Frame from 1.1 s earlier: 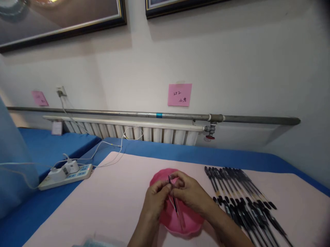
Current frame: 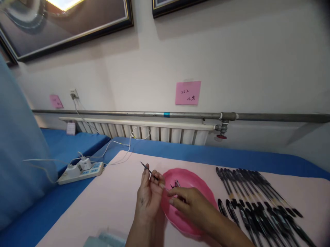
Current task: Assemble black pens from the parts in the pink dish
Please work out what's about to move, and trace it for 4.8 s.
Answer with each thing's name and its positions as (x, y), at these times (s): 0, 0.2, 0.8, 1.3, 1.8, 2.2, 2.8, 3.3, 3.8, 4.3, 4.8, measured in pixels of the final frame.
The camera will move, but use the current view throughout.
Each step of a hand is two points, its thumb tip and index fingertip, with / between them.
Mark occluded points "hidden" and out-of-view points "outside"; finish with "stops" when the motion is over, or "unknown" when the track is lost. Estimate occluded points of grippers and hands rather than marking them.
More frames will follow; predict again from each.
clear pen barrel: (171, 194) (171, 195) (173, 187) (177, 186) (164, 184) (166, 186) (179, 189) (181, 189) (182, 194) (182, 192) (186, 189)
black ink refill: (152, 174) (152, 173) (166, 175) (176, 177) (161, 172) (165, 175) hidden hidden hidden hidden hidden
left hand: (148, 170)/(149, 164) (150, 170)/(150, 163) (163, 170)/(165, 168) (177, 177)/(184, 179) (163, 172)/(163, 168) (168, 174)/(170, 171) (180, 184)/(186, 190) (182, 184)/(184, 196) (181, 187)/(189, 199) (181, 184)/(188, 193) (186, 181)/(185, 192)
right hand: (172, 197)/(171, 206) (172, 197)/(173, 207) (173, 190)/(173, 198) (178, 184)/(174, 183) (180, 192)/(173, 192) (183, 185)/(181, 191) (194, 171)/(188, 171) (192, 177)/(190, 172) (193, 177)/(191, 170) (190, 174)/(187, 170) (191, 162)/(179, 165)

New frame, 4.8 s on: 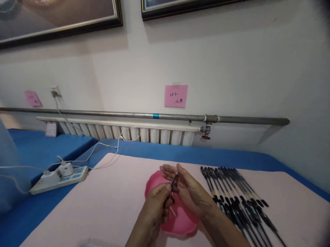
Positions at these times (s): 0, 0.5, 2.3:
clear pen barrel: (172, 189) (165, 183) hidden
small silver pen tip: (177, 174) (170, 167) hidden
black pen cap: (173, 200) (173, 200) (182, 171)
left hand: (172, 181)/(171, 192) (165, 178)/(169, 186) unknown
right hand: (176, 162)/(165, 166) (177, 165)/(170, 164) (184, 167)/(181, 168)

